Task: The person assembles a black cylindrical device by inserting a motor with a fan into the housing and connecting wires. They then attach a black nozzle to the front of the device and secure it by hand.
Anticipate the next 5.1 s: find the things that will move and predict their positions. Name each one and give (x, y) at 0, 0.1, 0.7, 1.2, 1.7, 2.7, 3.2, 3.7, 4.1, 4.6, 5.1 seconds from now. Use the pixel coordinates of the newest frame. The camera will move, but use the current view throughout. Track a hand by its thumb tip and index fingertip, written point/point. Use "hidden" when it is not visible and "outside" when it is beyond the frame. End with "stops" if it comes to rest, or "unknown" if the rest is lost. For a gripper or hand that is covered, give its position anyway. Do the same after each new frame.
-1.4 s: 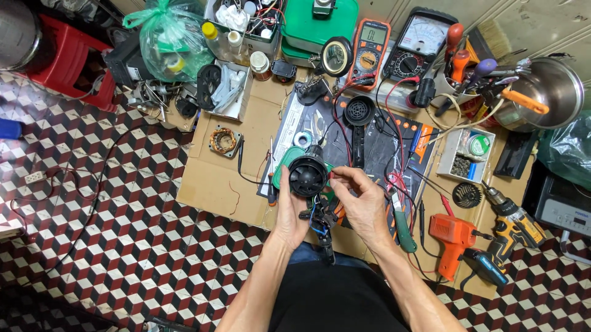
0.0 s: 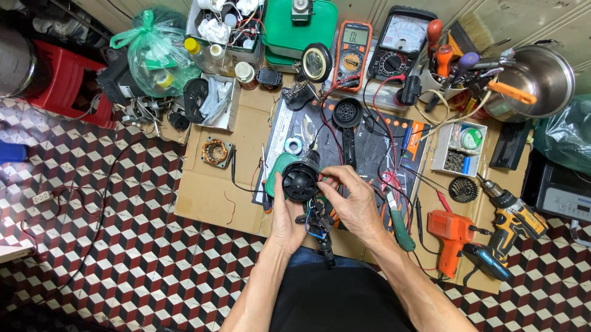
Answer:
black hair dryer body with fan motor and wires: (303, 186) (304, 186) (304, 186) (303, 187) (302, 190) (295, 190) (315, 188) (311, 187) (301, 189) stops
left hand: (274, 174)/(314, 175) (275, 173)/(316, 173) (276, 175)/(313, 175) (276, 177)/(311, 179) (278, 186)/(309, 183) (271, 185)/(297, 180) (289, 186)/(313, 179) (283, 185)/(313, 179) (275, 183)/(311, 185) (274, 186)/(312, 190) (273, 184)/(315, 190)
right hand: (322, 186)/(324, 172) (322, 185)/(325, 170) (325, 184)/(327, 174) (327, 183)/(327, 174) (323, 185)/(328, 174) (311, 186)/(311, 178) (336, 178)/(333, 174) (331, 179)/(329, 171) (320, 188)/(320, 175) (325, 194)/(326, 183) (326, 195)/(327, 182)

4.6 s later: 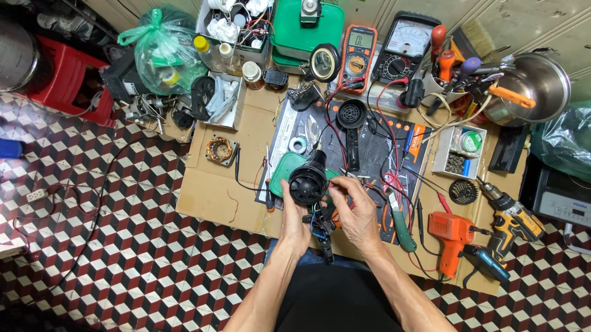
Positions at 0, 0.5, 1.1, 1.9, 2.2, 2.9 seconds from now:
black hair dryer body with fan motor and wires: (309, 187) (311, 187) (309, 188) (304, 187) (298, 184) (296, 175)
left hand: (280, 183)/(318, 188) (280, 181)/(321, 188) (282, 183)/(316, 185) (276, 183)/(310, 181) (269, 178)/(308, 176) (273, 163)/(306, 177)
right hand: (332, 192)/(333, 180) (333, 192)/(334, 180) (330, 188)/(335, 171) (321, 188)/(329, 165) (313, 187)/(318, 166) (306, 185)/(310, 175)

